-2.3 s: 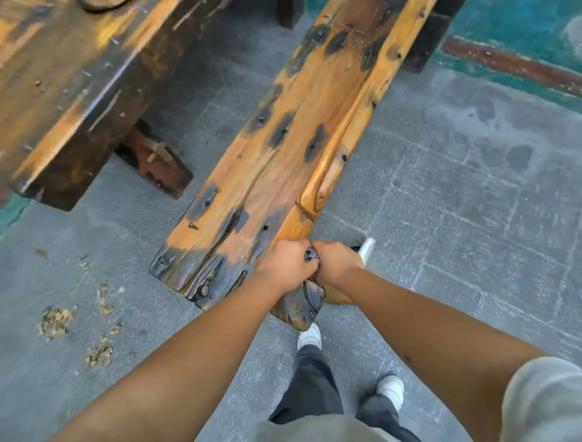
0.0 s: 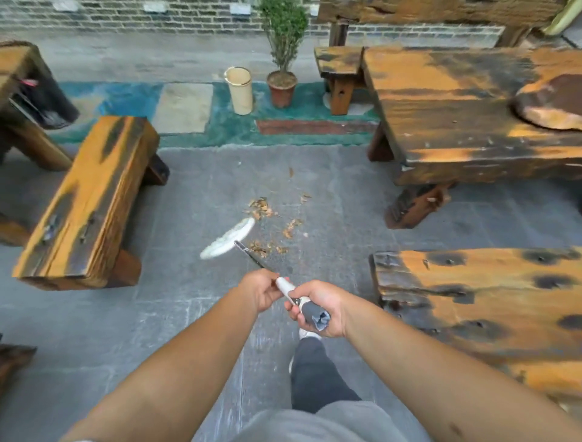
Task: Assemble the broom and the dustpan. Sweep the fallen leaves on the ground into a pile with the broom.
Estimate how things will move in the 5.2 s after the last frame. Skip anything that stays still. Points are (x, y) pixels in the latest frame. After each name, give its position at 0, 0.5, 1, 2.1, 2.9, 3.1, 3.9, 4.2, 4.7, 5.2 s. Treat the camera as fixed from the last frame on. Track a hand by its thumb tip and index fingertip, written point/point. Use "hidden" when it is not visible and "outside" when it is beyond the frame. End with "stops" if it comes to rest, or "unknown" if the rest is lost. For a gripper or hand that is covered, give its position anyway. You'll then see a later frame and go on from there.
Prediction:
white broom with metal handle: (253, 258) (242, 157) (250, 131) (257, 186) (258, 193) (264, 192) (229, 214) (213, 230) (207, 199) (217, 205)
pile of dry leaves: (270, 226) (270, 226) (270, 226) (270, 226) (270, 226) (270, 226) (270, 226) (255, 229) (252, 228) (250, 225)
left hand: (278, 279)/(280, 278) (260, 181)/(263, 176) (253, 153)/(256, 150) (257, 199)/(257, 202) (258, 205)/(258, 210) (263, 204)/(263, 205) (221, 229)/(222, 227) (208, 244)/(208, 245) (208, 218)/(208, 216) (218, 224)/(220, 224)
right hand: (290, 301)/(286, 305) (264, 184)/(259, 183) (245, 150)/(245, 146) (245, 200)/(252, 198) (244, 207)/(251, 205) (253, 201)/(251, 200) (207, 224)/(217, 222) (190, 242)/(199, 237) (194, 217)/(199, 211) (211, 225)/(213, 221)

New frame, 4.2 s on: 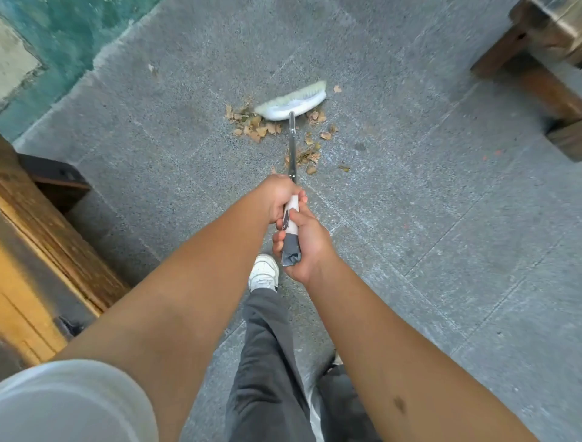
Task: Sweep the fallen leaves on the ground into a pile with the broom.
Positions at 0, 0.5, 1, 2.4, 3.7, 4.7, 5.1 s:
white broom with metal handle: (293, 159) (229, 114) (237, 119) (389, 122) (309, 173) (247, 215) (324, 182)
pile of dry leaves: (277, 130) (278, 124) (277, 119) (350, 137) (303, 150) (314, 144) (314, 144)
left hand: (298, 193)/(303, 191) (255, 151)/(256, 146) (267, 153)/(272, 147) (386, 166)/(396, 171) (282, 237)/(285, 227) (278, 221)/(286, 225) (361, 184)/(358, 183)
right hand: (287, 211)/(287, 192) (250, 164)/(244, 148) (273, 158)/(265, 150) (391, 171)/(378, 172) (293, 196)/(293, 195) (299, 246)/(283, 233) (431, 206)/(401, 198)

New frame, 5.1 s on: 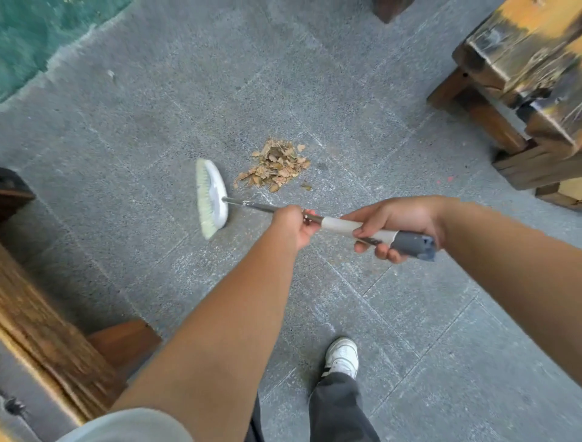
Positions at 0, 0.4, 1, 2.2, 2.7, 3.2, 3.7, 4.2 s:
white broom with metal handle: (264, 208) (304, 159) (81, 51) (277, 190) (319, 211) (473, 155) outside outside
left hand: (305, 210)/(303, 208) (334, 170)/(338, 168) (126, 88)/(124, 82) (304, 231)/(302, 224) (331, 261)/(332, 248) (441, 222)/(417, 196) outside outside
right hand: (359, 239)/(336, 228) (426, 217)/(386, 192) (122, 97)/(116, 94) (321, 273)/(321, 247) (343, 330)/(352, 289) (449, 263)/(458, 262) outside outside

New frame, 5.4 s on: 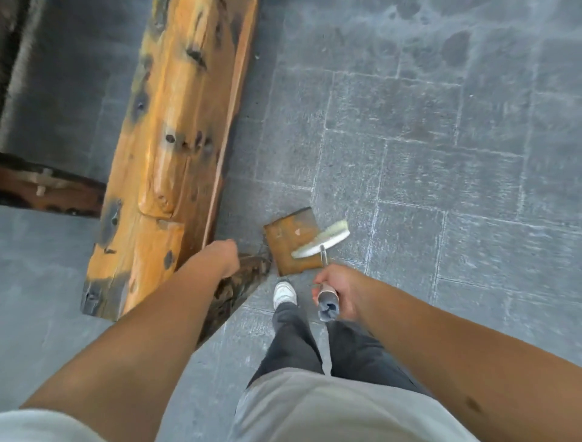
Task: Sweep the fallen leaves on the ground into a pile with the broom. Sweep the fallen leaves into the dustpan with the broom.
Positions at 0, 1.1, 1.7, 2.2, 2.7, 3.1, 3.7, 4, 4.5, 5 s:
white broom with metal handle: (325, 260) (395, 295) outside outside outside outside outside outside outside outside
rusty long-handled dustpan: (293, 242) (320, 243) (299, 368) outside (122, 441) (123, 426) (123, 424) (123, 425) (124, 422) (123, 427)
pile of dry leaves: (95, 378) (95, 378) (95, 378) (95, 378) (95, 378) (95, 378) (95, 378) (95, 378) (94, 405) outside
left hand: (233, 260)/(229, 251) (332, 311)/(316, 333) outside outside outside outside outside outside outside outside
right hand: (316, 287)/(315, 284) (429, 325)/(417, 299) outside outside outside outside outside outside outside outside

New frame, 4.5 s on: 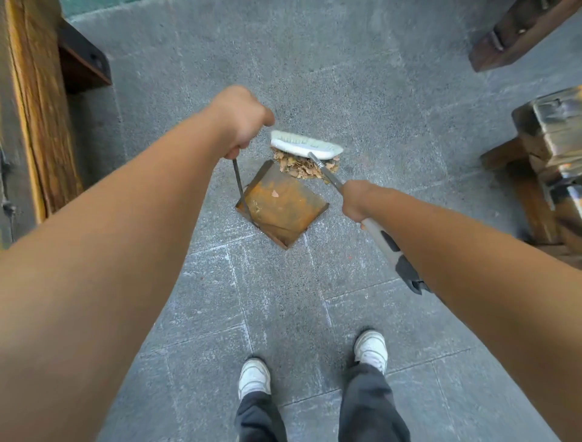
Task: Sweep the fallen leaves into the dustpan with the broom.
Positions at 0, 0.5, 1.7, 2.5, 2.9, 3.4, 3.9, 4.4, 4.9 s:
white broom with metal handle: (340, 187) (339, 246) (350, 252) (344, 209) (358, 273) (392, 255) (362, 222) (354, 298) (381, 266)
rusty long-handled dustpan: (282, 204) (281, 226) (277, 234) (272, 235) (275, 243) (277, 248) (258, 270) (264, 274) (266, 272)
pile of dry leaves: (303, 165) (290, 196) (276, 226) (269, 240) (272, 254) (273, 262) (256, 282) (263, 289) (264, 285)
left hand: (268, 125)/(261, 128) (261, 138)/(264, 139) (267, 141)/(256, 143) (243, 138)/(243, 144) (256, 146)/(242, 153) (217, 164)/(226, 191) (221, 123)/(224, 158) (241, 127)/(241, 158) (248, 128)/(247, 157)
right hand: (357, 209)/(351, 193) (354, 269)/(340, 247) (373, 276)/(361, 255) (359, 229)/(359, 216) (385, 298)/(367, 272) (421, 283)/(398, 257) (377, 242)/(375, 230) (391, 326)/(361, 295) (402, 292)/(388, 267)

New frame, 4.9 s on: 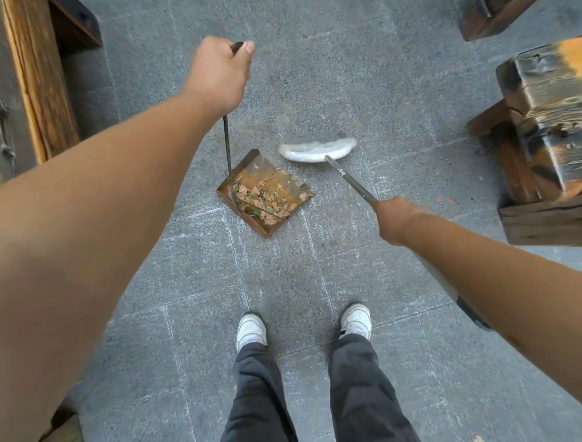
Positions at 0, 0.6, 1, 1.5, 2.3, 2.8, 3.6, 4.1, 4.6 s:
white broom with metal handle: (370, 200) (345, 232) (371, 217) (324, 276) (354, 271) (351, 274) (365, 295) (342, 325) (313, 294)
rusty long-handled dustpan: (265, 193) (253, 197) (223, 211) (224, 216) (226, 223) (217, 227) (217, 289) (211, 296) (195, 301)
pile of dry leaves: (264, 199) (251, 206) (212, 218) (213, 224) (215, 232) (204, 238) (209, 295) (206, 306) (191, 312)
left hand: (250, 44)/(248, 76) (224, 58)/(219, 90) (207, 59)/(201, 95) (231, 76)/(221, 109) (232, 93)/(222, 124) (217, 107)/(209, 138) (165, 154)/(165, 188) (176, 166)/(173, 199) (149, 181)/(148, 213)
right hand: (389, 220)/(377, 202) (384, 259)/(352, 229) (392, 239)/(375, 225) (334, 302)/(327, 277) (370, 301)/(362, 273) (373, 310)/(355, 271) (385, 324)/(372, 297) (379, 362)/(346, 320) (334, 322)/(321, 293)

